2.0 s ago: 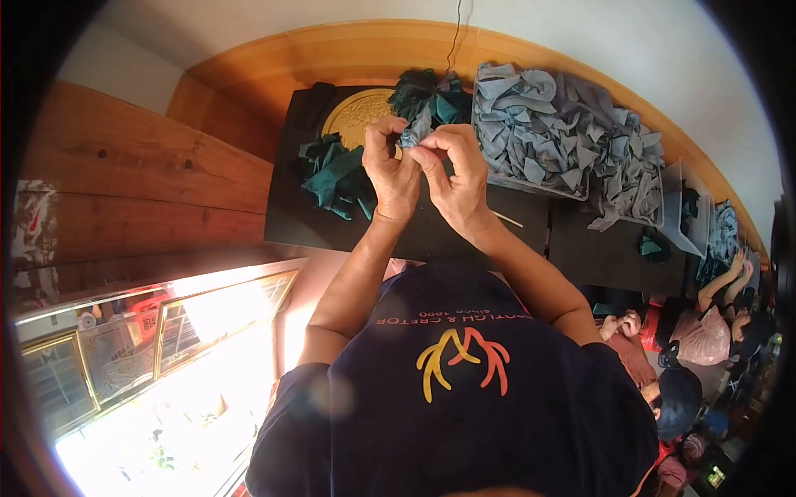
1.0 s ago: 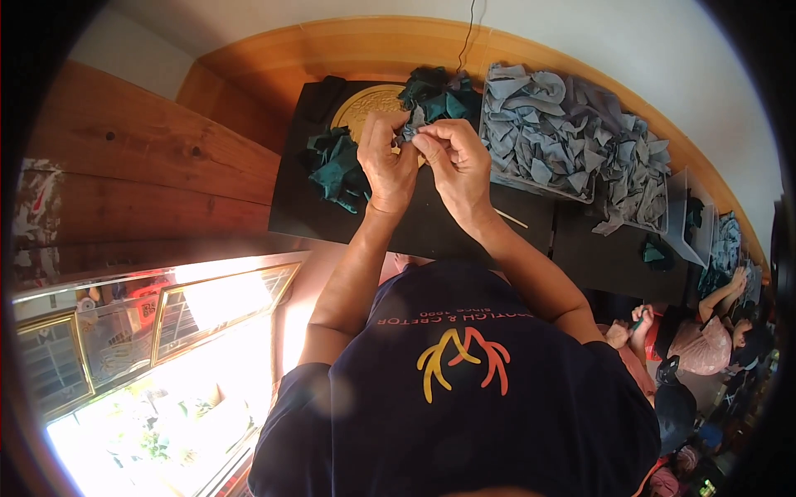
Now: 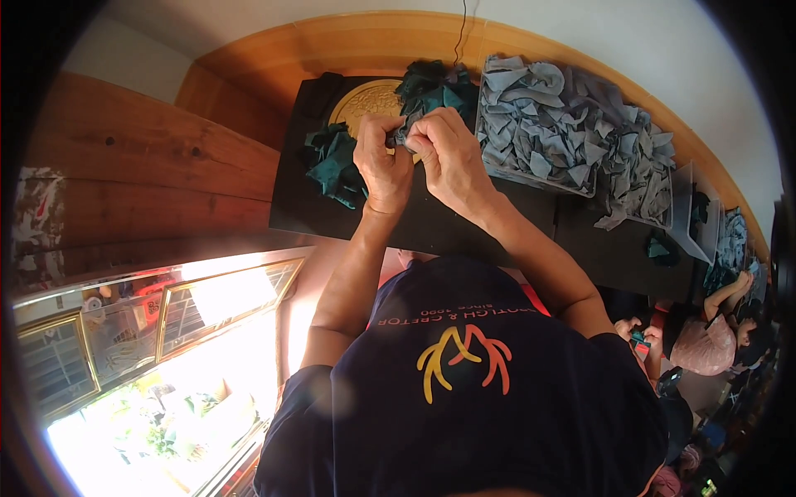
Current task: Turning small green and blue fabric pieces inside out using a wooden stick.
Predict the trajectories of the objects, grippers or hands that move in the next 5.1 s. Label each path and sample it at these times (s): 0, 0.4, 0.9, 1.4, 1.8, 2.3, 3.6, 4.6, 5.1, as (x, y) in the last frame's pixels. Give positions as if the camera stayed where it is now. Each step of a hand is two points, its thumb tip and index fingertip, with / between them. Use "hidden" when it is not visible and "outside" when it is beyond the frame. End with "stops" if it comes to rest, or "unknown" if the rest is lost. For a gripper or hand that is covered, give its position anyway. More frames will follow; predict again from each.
green fabric piece with blue-grey backing: (399, 135) (401, 130) (417, 128) (430, 139) (440, 153) (451, 152) (457, 149) (461, 163) (459, 158)
left hand: (398, 137)/(400, 123) (412, 130)/(405, 114) (421, 131)/(407, 120) (430, 134)/(428, 133) (420, 147)/(413, 155) (433, 144)/(434, 145) (429, 131)/(417, 180) (435, 148)/(423, 203) (430, 155)/(430, 219)
right hand: (416, 137)/(423, 135) (410, 139)/(418, 136) (430, 124)/(428, 123) (437, 120)/(430, 128) (437, 123)/(429, 133) (454, 118)/(444, 125) (460, 152)/(455, 124) (437, 167)/(429, 127) (470, 163)/(429, 126)

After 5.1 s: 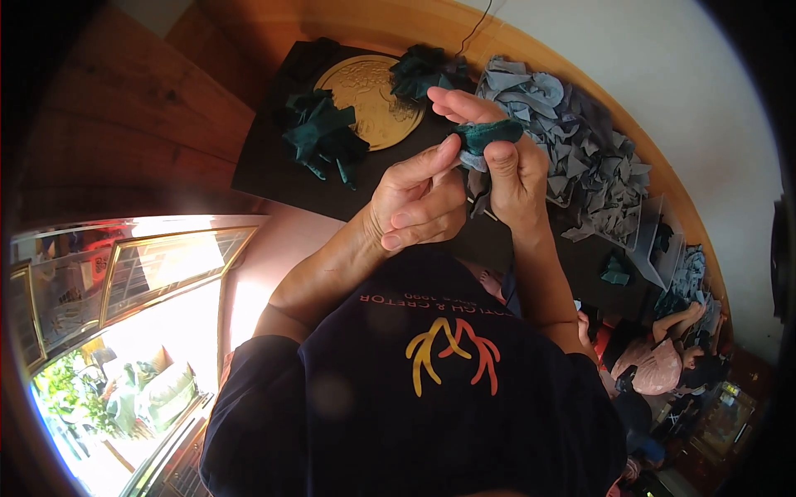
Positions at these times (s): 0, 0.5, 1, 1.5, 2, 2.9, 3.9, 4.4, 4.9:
green fabric piece with blue-grey backing: (480, 139) (472, 131) (463, 144) (481, 137) (482, 134) (489, 116) (475, 144) (441, 125) (441, 115)
left hand: (444, 131)/(440, 193) (432, 122)/(482, 143) (435, 123)/(461, 162) (444, 124)/(420, 186) (438, 128)/(483, 119) (474, 116)/(487, 129) (449, 160)/(449, 186) (374, 100)/(394, 113) (386, 94)/(414, 104)
right hand: (495, 145)/(454, 102) (467, 139)/(494, 125) (449, 152)/(491, 135) (455, 138)/(456, 98) (525, 101)/(476, 86) (532, 94)/(486, 72) (530, 105)/(492, 102) (497, 122)/(485, 108) (452, 134)/(440, 131)

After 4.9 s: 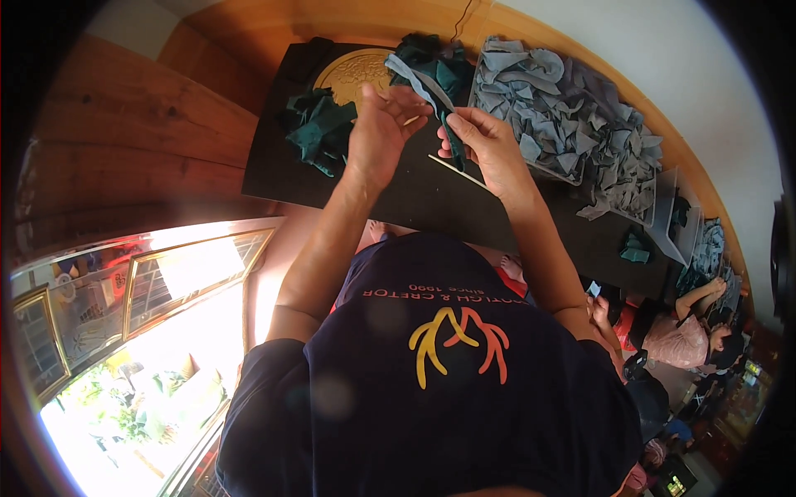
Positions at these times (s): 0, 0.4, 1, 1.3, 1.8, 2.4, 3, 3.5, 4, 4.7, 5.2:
green fabric piece with blue-grey backing: (438, 102) (421, 97) (421, 93) (421, 84) (421, 74) (435, 82) (456, 73) (439, 84) (446, 82) (438, 92) (423, 94)
left hand: (379, 87)/(409, 93) (431, 111)/(421, 107) (435, 104)/(443, 92) (435, 99)/(438, 89) (427, 85)/(421, 81) (447, 97)/(442, 93) (434, 87)/(429, 73) (435, 104)/(430, 96) (429, 99)/(417, 92) (432, 97)/(429, 87) (429, 97)/(415, 91)
right hand: (450, 120)/(439, 118) (437, 122)/(434, 113) (448, 108)/(446, 97) (442, 112)/(445, 99) (443, 109)/(449, 102) (458, 101)/(462, 102) (443, 102)/(448, 104) (450, 99)/(460, 96) (432, 115)/(447, 110) (438, 118)/(454, 117) (435, 103)/(446, 97)

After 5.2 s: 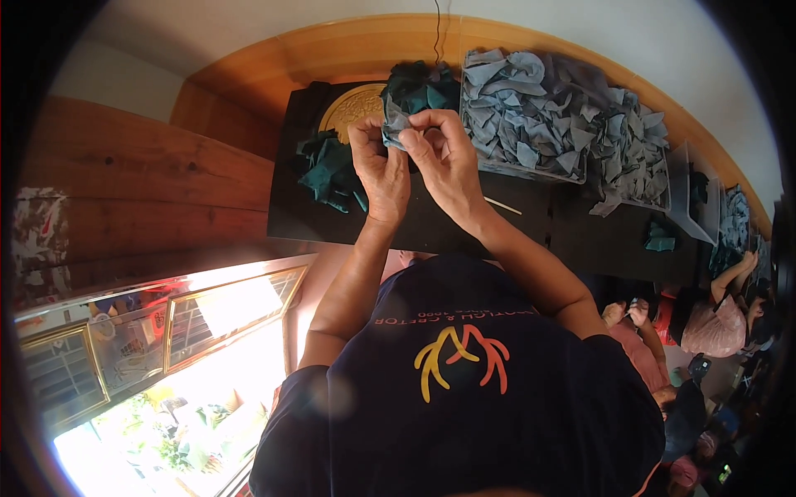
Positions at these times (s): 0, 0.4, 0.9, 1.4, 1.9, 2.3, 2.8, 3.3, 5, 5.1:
green fabric piece with blue-grey backing: (396, 128) (395, 126) (398, 129) (395, 135) (403, 144) (412, 139) (424, 153) (428, 144) (454, 143) (458, 146)
left hand: (403, 129)/(389, 126) (398, 130)/(388, 124) (400, 133)/(396, 120) (396, 140)/(398, 123) (413, 145)/(402, 130) (415, 139)/(411, 130) (408, 143)/(406, 141) (411, 153)/(413, 158) (417, 146)/(429, 177) (418, 146)/(434, 172)
right hand: (405, 135)/(417, 126) (397, 144)/(413, 135) (395, 157)/(412, 145) (400, 148)/(410, 140) (397, 161)/(412, 144) (424, 123)/(421, 130) (427, 119)/(417, 129) (434, 115)/(432, 116) (464, 143)/(472, 126) (470, 141)/(476, 121)

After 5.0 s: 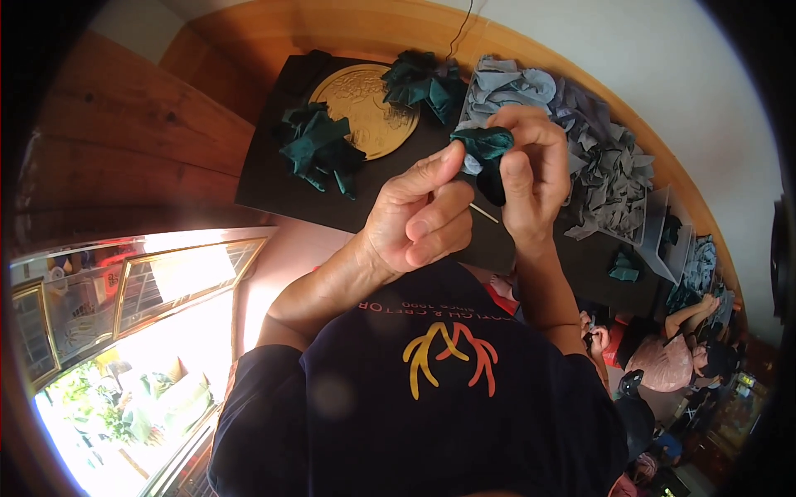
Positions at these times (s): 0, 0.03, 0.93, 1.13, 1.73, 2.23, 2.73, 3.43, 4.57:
green fabric piece with blue-grey backing: (484, 149) (487, 154) (475, 148) (477, 151) (474, 151) (469, 159) (462, 155) (401, 168) (373, 127)
thin wooden stick: (480, 211) (480, 211) (480, 211) (480, 211) (480, 211) (480, 211) (480, 211) (480, 211) (404, 166)
left hand: (440, 141)/(454, 178) (442, 142)/(461, 175) (432, 148)/(477, 152) (400, 142)/(451, 140) (432, 173)/(434, 184) (476, 168)/(491, 170) (466, 168)/(462, 161) (407, 141)/(413, 141) (360, 101)/(380, 107)
right hand: (494, 152)/(505, 136) (502, 152)/(512, 133) (493, 138)/(505, 124) (502, 130)/(509, 119) (530, 111)/(520, 111) (473, 139)/(460, 137) (475, 157)/(476, 146) (441, 170)/(440, 165) (446, 188)/(441, 177)

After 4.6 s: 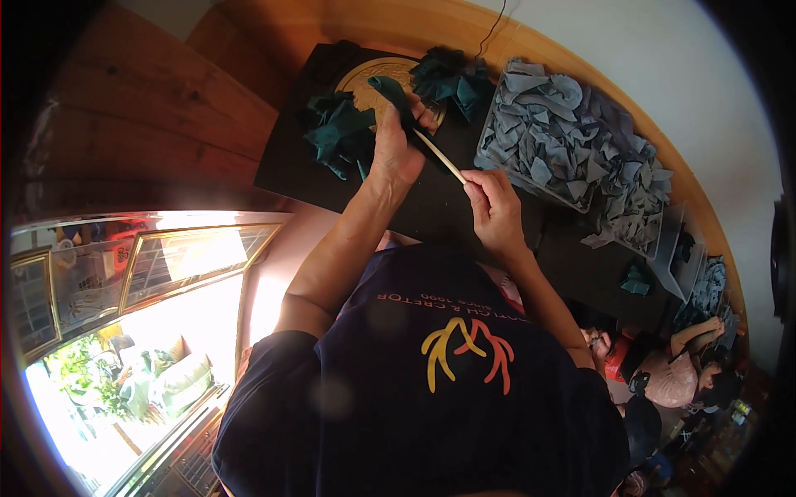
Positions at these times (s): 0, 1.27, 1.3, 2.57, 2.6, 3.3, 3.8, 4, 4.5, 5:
green fabric piece with blue-grey backing: (403, 118) (442, 122) (444, 123) (468, 134) (467, 135) (484, 164) (490, 151) (488, 144) (507, 138) (492, 135)
thin wooden stick: (440, 155) (471, 145) (472, 144) hidden hidden hidden hidden hidden hidden hidden
left hand: (392, 92)/(411, 100) (425, 103)/(425, 90) (428, 105)/(427, 93) (482, 135)/(476, 113) (483, 134)/(478, 109) (489, 168)/(502, 148) (497, 145)/(511, 119) (486, 133)/(499, 112) (494, 135)/(496, 118) (474, 123)/(470, 114)
right hand: (471, 184)/(467, 173) (478, 165)/(483, 154) (478, 164)/(483, 154) (487, 166)/(491, 157) (487, 167)/(491, 158) (502, 170)/(507, 160) (498, 176)/(501, 165) (503, 177)/(505, 165) (512, 177)/(513, 164) (509, 176)/(512, 164)

